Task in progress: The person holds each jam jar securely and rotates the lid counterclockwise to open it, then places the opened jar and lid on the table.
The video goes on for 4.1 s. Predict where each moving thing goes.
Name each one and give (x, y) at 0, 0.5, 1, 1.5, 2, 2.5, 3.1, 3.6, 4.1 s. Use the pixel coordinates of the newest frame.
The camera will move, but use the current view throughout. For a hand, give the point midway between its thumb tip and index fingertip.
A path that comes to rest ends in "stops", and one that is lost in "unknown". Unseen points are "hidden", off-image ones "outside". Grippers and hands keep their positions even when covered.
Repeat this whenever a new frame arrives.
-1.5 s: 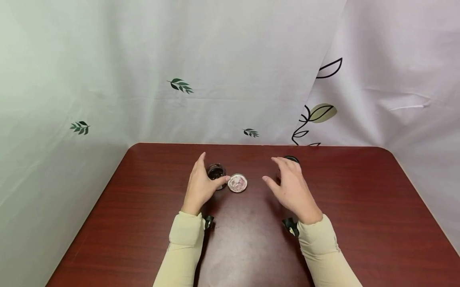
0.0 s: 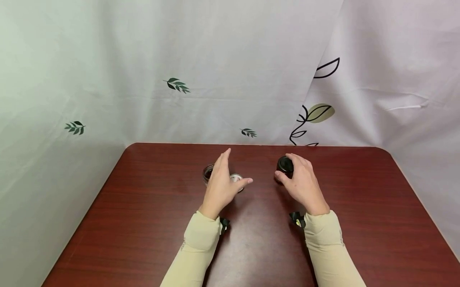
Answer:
left hand: (238, 164) (254, 170) (265, 173) (274, 172) (279, 172) stops

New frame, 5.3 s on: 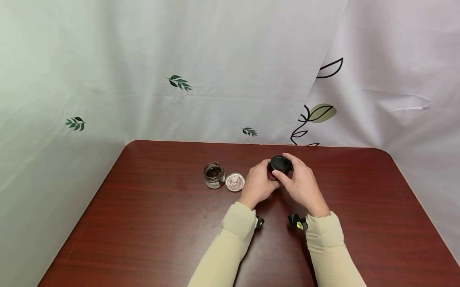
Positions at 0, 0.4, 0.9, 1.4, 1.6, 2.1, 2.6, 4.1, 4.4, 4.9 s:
red-labeled jam jar: (277, 171) (272, 173) (265, 175) (261, 176) (262, 176) (264, 177) (266, 179) stops
black jar lid with white inside: (281, 164) (276, 166) (269, 168) (267, 169) (268, 169) (270, 171) (273, 173) stops
left hand: (275, 171) (269, 173) (261, 176) (259, 177) (261, 177) (263, 178) (265, 180) (265, 184) stops
right hand: (278, 163) (272, 165) (264, 168) (262, 169) (263, 169) (263, 168) (266, 170) (265, 173) stops

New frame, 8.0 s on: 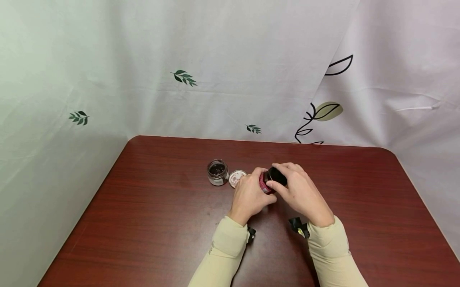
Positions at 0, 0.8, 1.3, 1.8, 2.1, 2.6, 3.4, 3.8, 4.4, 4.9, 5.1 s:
black jar lid with white inside: (278, 176) (278, 178) (278, 179) (278, 178) (278, 178) (278, 178) (280, 177) (283, 176) (287, 176) (292, 175) (294, 175)
right hand: (269, 174) (269, 176) (269, 177) (270, 177) (270, 177) (270, 177) (271, 176) (274, 175) (280, 175) (286, 175) (287, 175)

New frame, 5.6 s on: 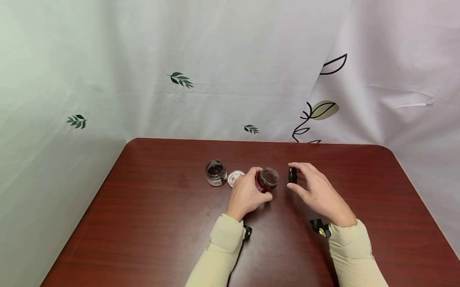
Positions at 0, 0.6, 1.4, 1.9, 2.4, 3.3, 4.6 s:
black jar lid with white inside: (293, 175) (296, 180) (296, 183) (296, 184) (292, 184) (287, 185) (286, 187)
right hand: (287, 176) (291, 180) (293, 183) (292, 184) (289, 185) (284, 185) (286, 189)

